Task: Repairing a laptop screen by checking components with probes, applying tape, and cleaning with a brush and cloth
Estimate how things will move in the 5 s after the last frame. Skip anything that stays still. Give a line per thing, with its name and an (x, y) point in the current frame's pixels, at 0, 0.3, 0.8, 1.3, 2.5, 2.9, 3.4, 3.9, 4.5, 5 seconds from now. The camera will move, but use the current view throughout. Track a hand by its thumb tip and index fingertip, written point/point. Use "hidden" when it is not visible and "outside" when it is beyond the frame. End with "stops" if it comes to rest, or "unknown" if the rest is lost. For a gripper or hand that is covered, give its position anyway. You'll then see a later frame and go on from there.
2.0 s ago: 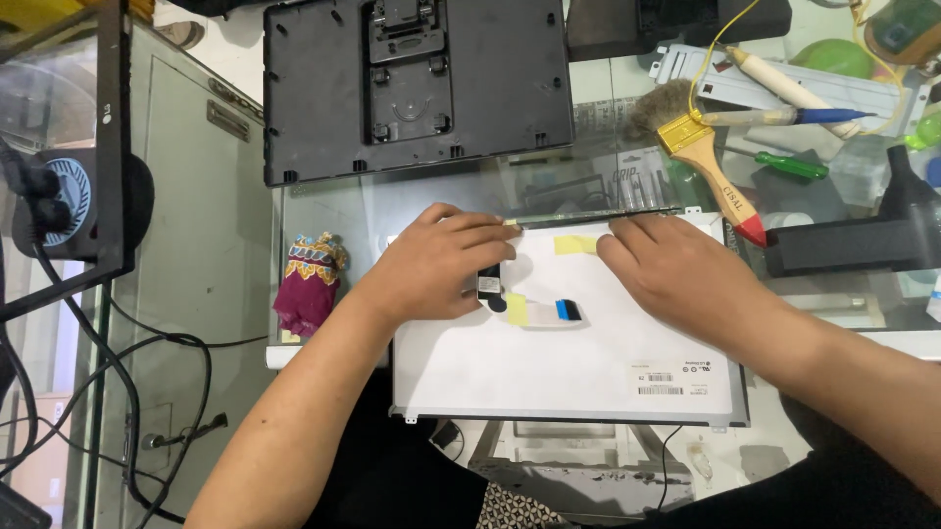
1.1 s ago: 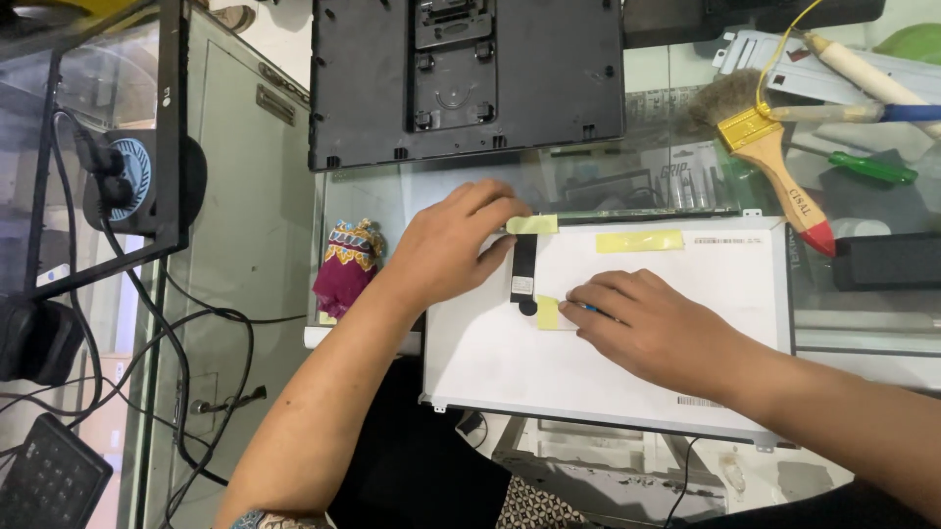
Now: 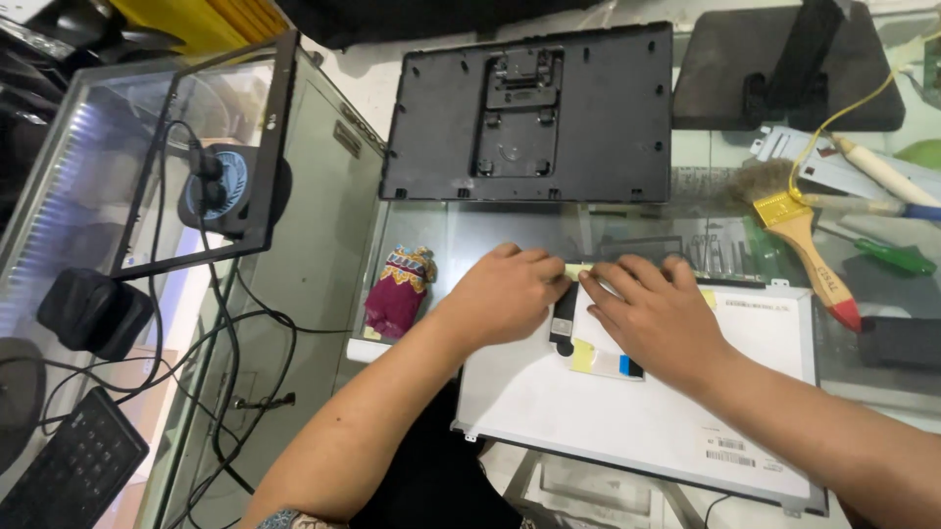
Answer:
long yellow tape strip: (707, 298) (707, 298) (707, 298) (707, 298) (707, 298) (707, 298) (707, 298) (707, 298) (724, 296) (674, 312)
left hand: (543, 298)/(561, 291) (539, 293)/(548, 289) (538, 282)/(545, 277) (594, 299)/(603, 273) (597, 300)/(625, 275) (646, 303)/(659, 289) (657, 353)/(671, 339) (648, 352)/(669, 338) (684, 299)/(688, 292) (622, 328)/(631, 331)
right hand: (594, 305)/(586, 283) (596, 305)/(588, 280) (745, 272)/(730, 254) (691, 299)/(678, 274) (708, 307)/(690, 296) (733, 293)/(735, 271) (724, 282)/(729, 267) (727, 287)/(721, 282) (755, 323)/(733, 294) (738, 330)/(735, 321)

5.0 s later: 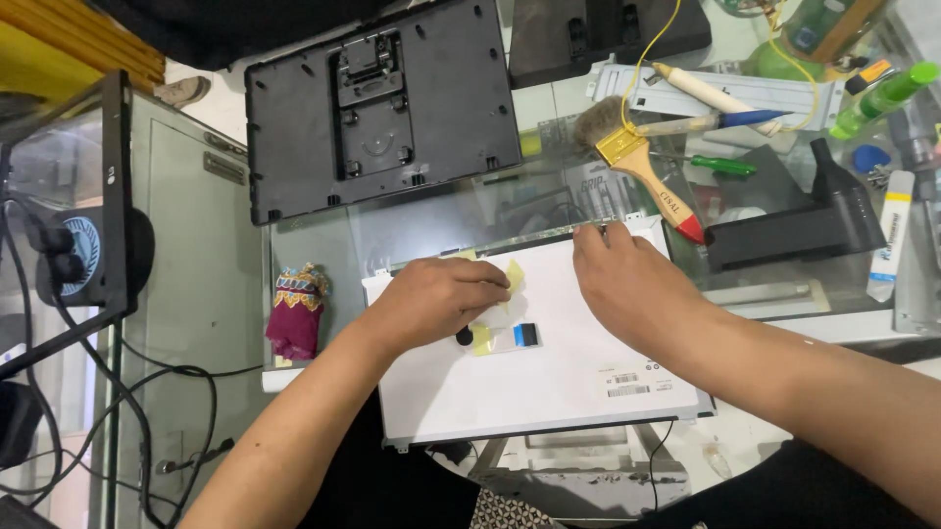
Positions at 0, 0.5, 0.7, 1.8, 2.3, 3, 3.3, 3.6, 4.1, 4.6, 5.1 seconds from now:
long yellow tape strip: (513, 278) (537, 248) (559, 240) (565, 232) (562, 238) (559, 240) (554, 237) (549, 239) (553, 239) (538, 240) (538, 240)
left hand: (495, 299)/(503, 300) (534, 252)/(542, 238) (556, 242)/(573, 212) (565, 239)/(553, 216) (557, 241)/(562, 212) (560, 240)/(567, 210) (545, 237)/(541, 215) (530, 246)/(520, 236) (515, 250)/(547, 230) (536, 301)/(537, 250) (473, 264)/(479, 226)
right hand: (602, 272)/(600, 264) (602, 273)/(605, 268) (608, 275)/(603, 260) (612, 259)/(588, 233) (615, 262)/(586, 231) (606, 261)/(577, 247) (605, 261)/(577, 243) (606, 263)/(577, 242) (607, 269)/(585, 232) (590, 276)/(569, 233) (561, 304)/(541, 249)

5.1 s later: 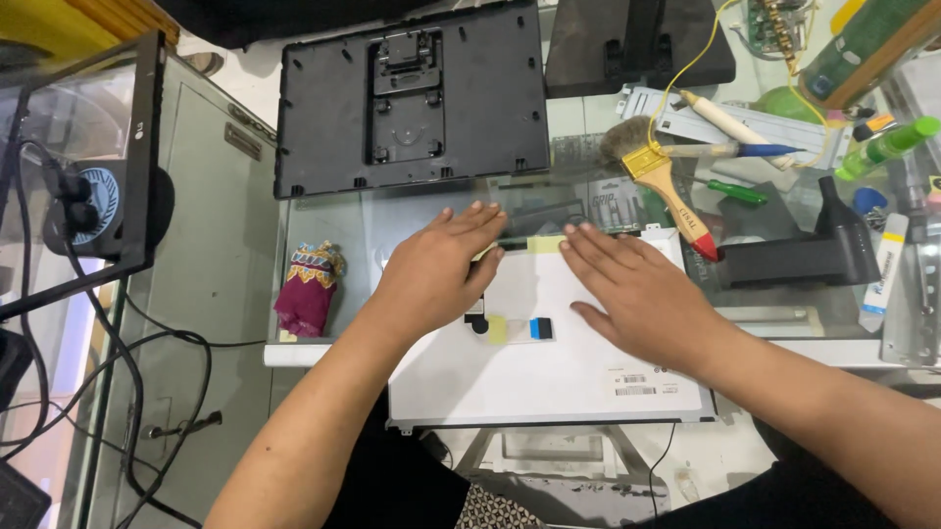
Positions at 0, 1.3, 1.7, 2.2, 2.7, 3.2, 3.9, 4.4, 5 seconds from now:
white laptop LCD panel: (544, 332) (544, 332) (544, 332) (544, 332) (544, 332) (544, 332) (544, 331) (526, 321) (509, 311)
left hand: (496, 255)/(505, 221) (482, 310)/(490, 309) (479, 319)/(494, 312) (495, 368)/(498, 324) (500, 368)/(510, 315) (499, 358)/(519, 313) (413, 271)/(411, 234) (398, 257)/(372, 261) (404, 240)/(375, 207)
right hand: (573, 304)/(560, 249) (558, 350)/(544, 324) (552, 339)/(544, 318) (544, 339)/(539, 317) (544, 340)/(539, 317) (546, 338)/(538, 317) (723, 410)/(760, 404) (688, 409)/(709, 410) (708, 269)/(732, 274)

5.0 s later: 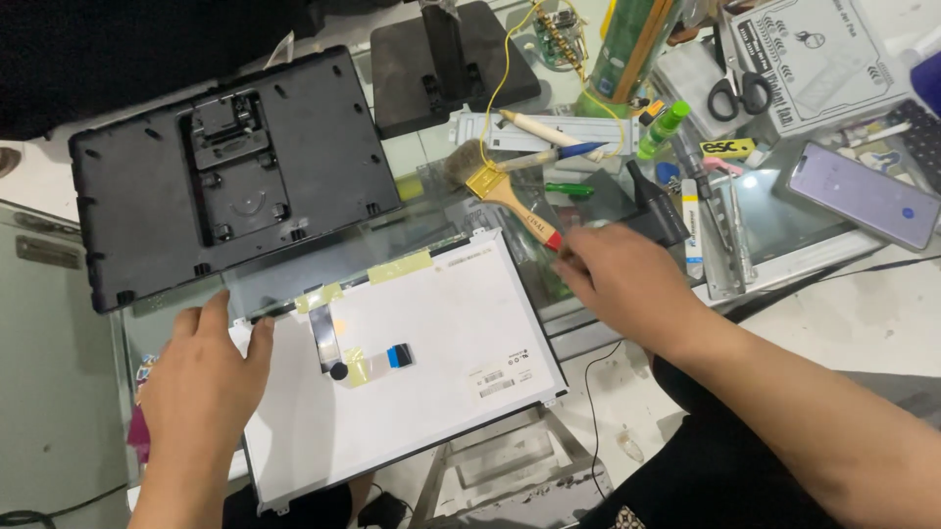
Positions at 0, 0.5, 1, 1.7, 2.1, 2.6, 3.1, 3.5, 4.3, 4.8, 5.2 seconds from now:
wooden paintbrush with red tip: (500, 193) (469, 208) (320, 341) (246, 339) (253, 336) (263, 336) (265, 335) (262, 334) (264, 344) (405, 379) (372, 324)
small green spray bottle: (662, 131) (662, 131) (662, 128) (587, 232) (524, 263) (491, 296) (460, 300) (542, 211) (671, 130) (662, 133) (662, 133)
left hand: (261, 324)/(220, 296) (359, 341)/(349, 293) (348, 343)/(336, 315) (252, 337)/(246, 310) (260, 335)/(255, 309) (267, 337)/(262, 313) (268, 340)/(264, 312) (269, 340)/(266, 310) (278, 345)/(244, 325) (409, 396)/(405, 382) (379, 328)/(368, 336)
right hand: (560, 268)/(580, 267) (504, 254)/(518, 273) (655, 121)/(676, 76) (563, 221)/(540, 232) (496, 276)/(496, 258) (464, 322)/(492, 304) (474, 291)/(456, 295) (536, 210)/(519, 173) (669, 123)/(681, 92) (543, 291)/(522, 206) (563, 380)/(512, 265)

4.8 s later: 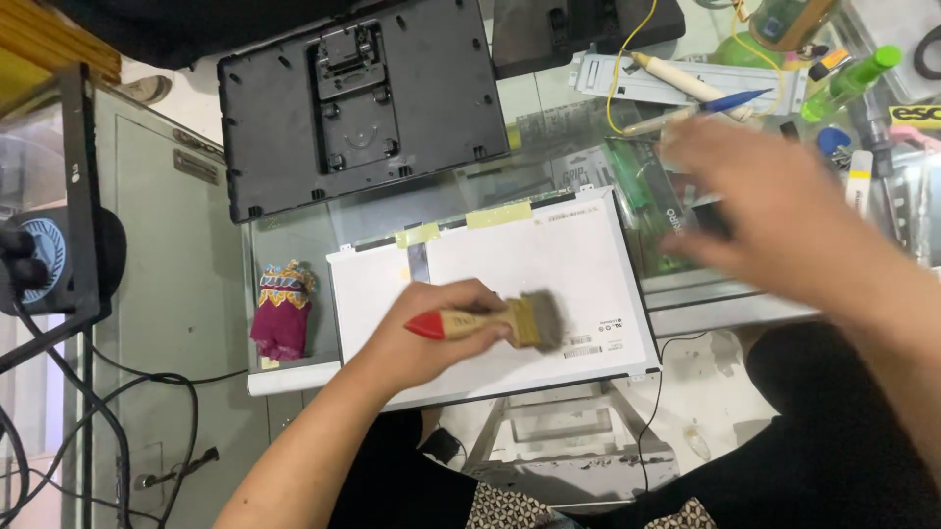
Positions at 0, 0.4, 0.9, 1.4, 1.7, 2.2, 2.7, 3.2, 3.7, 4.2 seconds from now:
wooden paintbrush with red tip: (497, 320) (473, 262) (552, 250) (584, 222) (587, 228) (599, 268) (590, 245) (537, 276) (505, 356) (558, 315)
left hand: (504, 336)/(501, 323) (481, 266)/(470, 272) (568, 251)/(549, 267) (605, 223)/(583, 238) (605, 229)/(592, 233) (616, 281)/(587, 275) (612, 255)/(590, 255) (544, 281)/(550, 277) (516, 363)/(523, 363) (574, 316)/(559, 324)
right hand: (657, 254)/(651, 158) (654, 354)/(625, 223) (656, 356)/(629, 220) (653, 355)/(632, 219) (649, 360)/(620, 232) (653, 353)/(635, 218) (650, 357)/(632, 225) (652, 360)/(627, 223) stops

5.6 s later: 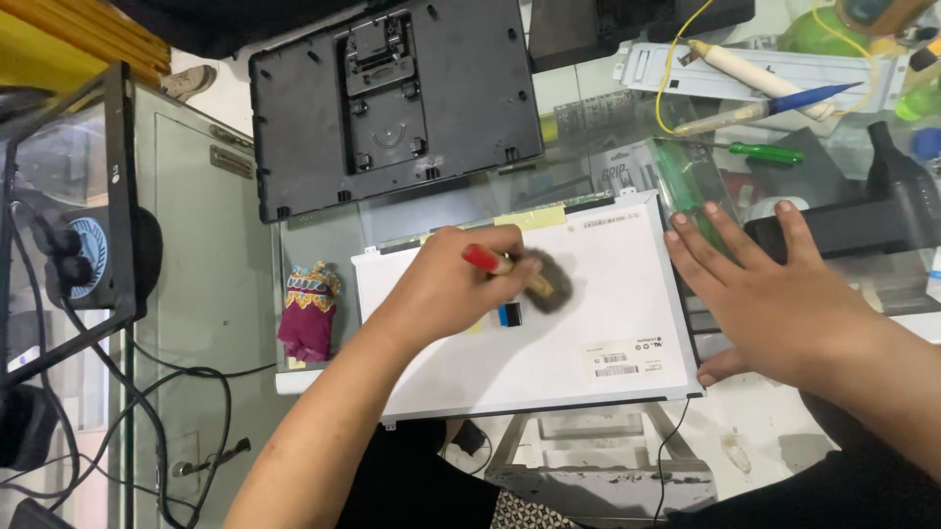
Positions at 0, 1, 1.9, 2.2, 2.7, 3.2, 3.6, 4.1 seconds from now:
wooden paintbrush with red tip: (520, 272) (479, 259) (570, 275) (537, 350) (451, 375) (469, 347) (498, 323) (515, 356)
left hand: (534, 266)/(502, 283) (483, 257)/(447, 260) (592, 279)/(590, 275) (549, 352)/(531, 358) (463, 375)/(462, 375) (476, 346)/(472, 349) (515, 329)/(503, 330) (526, 353)/(503, 364)

